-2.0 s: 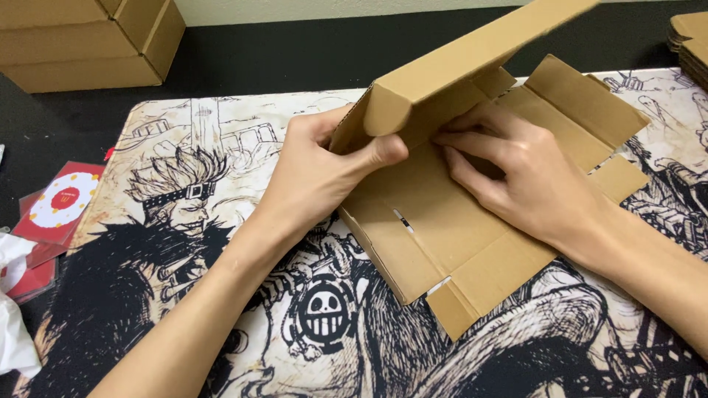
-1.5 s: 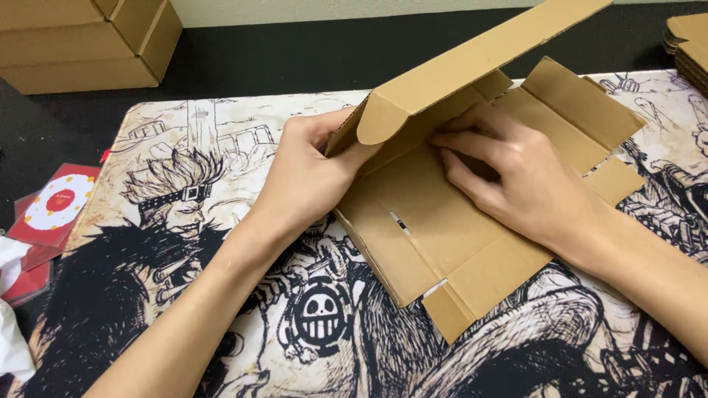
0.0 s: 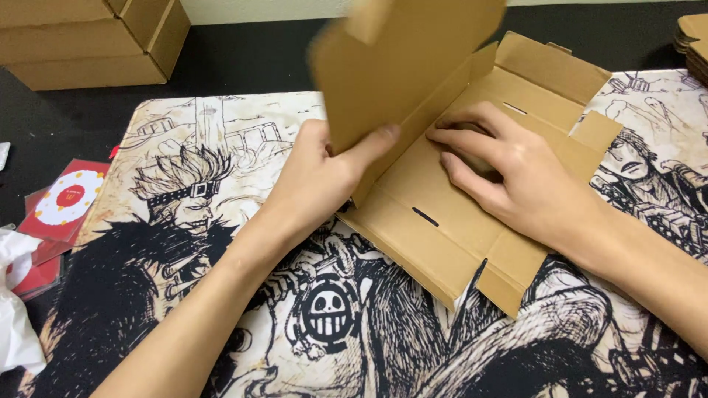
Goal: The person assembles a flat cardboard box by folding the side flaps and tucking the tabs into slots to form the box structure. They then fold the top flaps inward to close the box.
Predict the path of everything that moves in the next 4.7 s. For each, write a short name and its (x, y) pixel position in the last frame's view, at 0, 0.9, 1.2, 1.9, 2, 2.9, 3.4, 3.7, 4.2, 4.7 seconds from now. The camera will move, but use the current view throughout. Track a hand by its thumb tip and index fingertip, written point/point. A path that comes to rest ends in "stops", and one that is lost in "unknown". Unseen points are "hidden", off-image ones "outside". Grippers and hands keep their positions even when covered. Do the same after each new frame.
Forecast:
brown cardboard mailer box: (448, 155) (359, 73) (386, 78) (451, 92) (450, 93) (439, 95) (425, 95) (424, 93) (425, 93) (399, 89)
left hand: (395, 129)/(392, 132) (323, 68)/(319, 71) (358, 105)/(340, 96) (413, 162)/(364, 68) (412, 162)/(364, 69) (430, 173)/(348, 62) (432, 154)/(339, 65) (428, 139)/(335, 65) (386, 93)/(367, 56) (338, 104)/(350, 125)
right hand: (443, 159)/(427, 137) (533, 89)/(563, 20) (524, 86)/(518, 51) (589, 45)/(515, 37) (567, 52)/(515, 41) (506, 90)/(476, 61) (495, 97)/(477, 63) (505, 90)/(495, 41) (493, 105)/(484, 49) (501, 102)/(480, 40)

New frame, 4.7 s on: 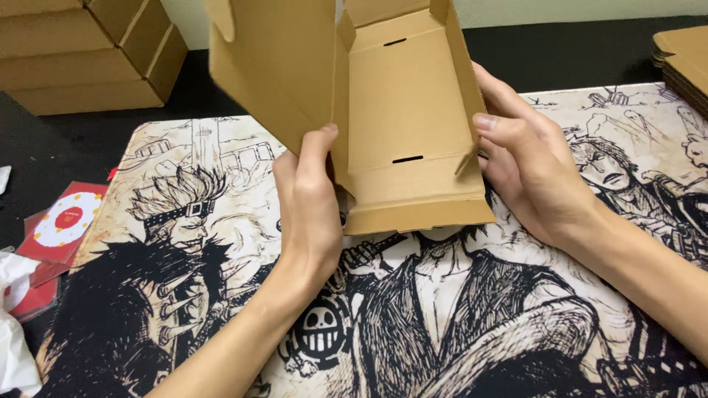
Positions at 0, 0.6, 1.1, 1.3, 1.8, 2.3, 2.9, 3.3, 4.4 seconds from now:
brown cardboard mailer box: (382, 111) (367, 94) (385, 96) (384, 96) (385, 94) (384, 84) (379, 78) (374, 74) (431, 79)
left hand: (323, 127)/(337, 145) (342, 144)/(364, 166) (368, 145)/(368, 145) (374, 138)/(370, 134) (365, 122)/(365, 154) (365, 119)/(368, 149) (352, 113)/(372, 152) (333, 105)/(364, 125) (401, 144)/(397, 158)
right hand: (477, 122)/(458, 63) (484, 105)/(469, 77) (468, 123)/(472, 66) (468, 124)/(472, 66) (466, 126)/(461, 69) (464, 127)/(470, 71) (466, 124)/(466, 69) (491, 107)/(468, 62) (467, 153)/(481, 118)

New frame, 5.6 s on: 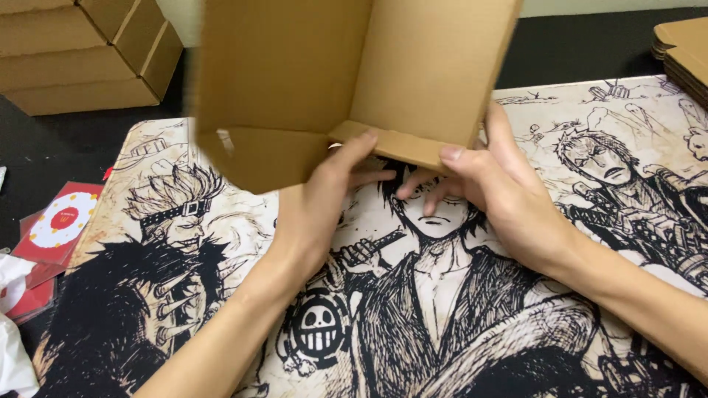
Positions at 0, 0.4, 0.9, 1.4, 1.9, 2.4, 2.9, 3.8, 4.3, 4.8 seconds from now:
brown cardboard mailer box: (382, 77) (357, 84) (368, 95) (378, 94) (379, 96) (381, 96) (393, 79) (452, 83) (476, 53) (457, 82)
left hand: (372, 137)/(392, 138) (367, 149)/(361, 157) (362, 166)/(337, 175) (368, 156)/(356, 171) (370, 141)/(361, 137) (370, 138)/(364, 141) (371, 131)/(354, 132) (308, 122)/(319, 126) (268, 93)/(314, 97) (396, 137)/(352, 130)
right hand: (449, 152)/(448, 95) (418, 189)/(415, 136) (397, 222)/(401, 170) (410, 204)/(416, 161) (413, 199)/(418, 166) (414, 199)/(421, 166) (418, 204)/(415, 170) (521, 75)/(491, 63) (526, 91)/(495, 74) (500, 93)/(494, 88)

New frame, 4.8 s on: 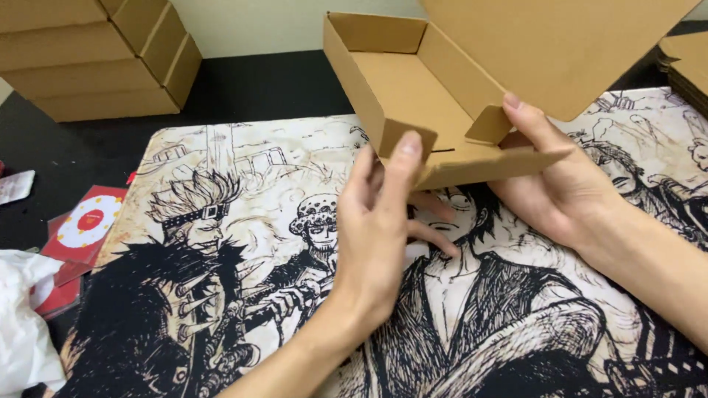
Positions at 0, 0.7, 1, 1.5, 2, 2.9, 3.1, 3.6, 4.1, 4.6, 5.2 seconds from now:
brown cardboard mailer box: (465, 94) (453, 93) (449, 86) (444, 73) (466, 104) (461, 102) (463, 104) (467, 105) (404, 99) (465, 101) (479, 72)
left hand: (408, 146)/(364, 138) (396, 159)/(429, 169) (422, 186)/(413, 185) (454, 194)/(450, 164) (476, 234)/(462, 224) (473, 214)/(461, 213) (469, 221)/(452, 231) (469, 226)/(451, 227) (446, 185)/(418, 167) (371, 126)/(320, 82) (398, 143)/(301, 81)
right hand: (505, 105)/(499, 99) (522, 86)/(490, 109) (589, 57)/(463, 77) (480, 131)/(463, 107) (460, 165)/(472, 150) (462, 165)/(469, 143) (460, 166)/(477, 151) (468, 162)/(492, 165) (475, 124)/(483, 132) (543, 81)/(522, 107) (536, 101)/(514, 96)

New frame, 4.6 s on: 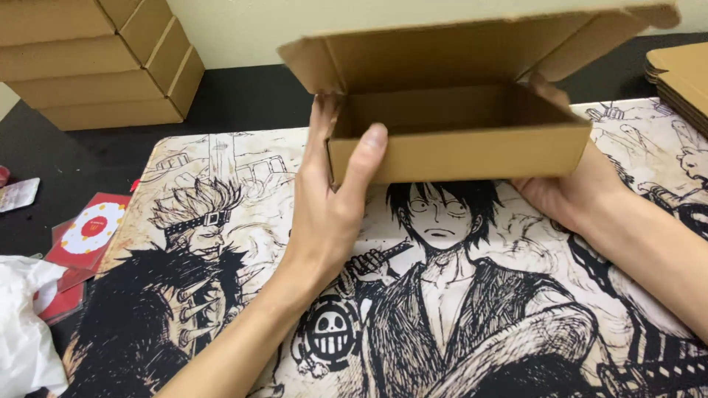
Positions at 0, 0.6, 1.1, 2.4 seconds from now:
brown cardboard mailer box: (459, 111) (472, 83) (461, 92) (428, 145)
left hand: (370, 134)/(321, 92) (394, 151)/(302, 91) (365, 132)/(339, 115) (366, 135)/(325, 81)
right hand: (534, 92)/(514, 116) (528, 111)/(507, 106) (557, 91)/(555, 132) (499, 112)/(504, 69)

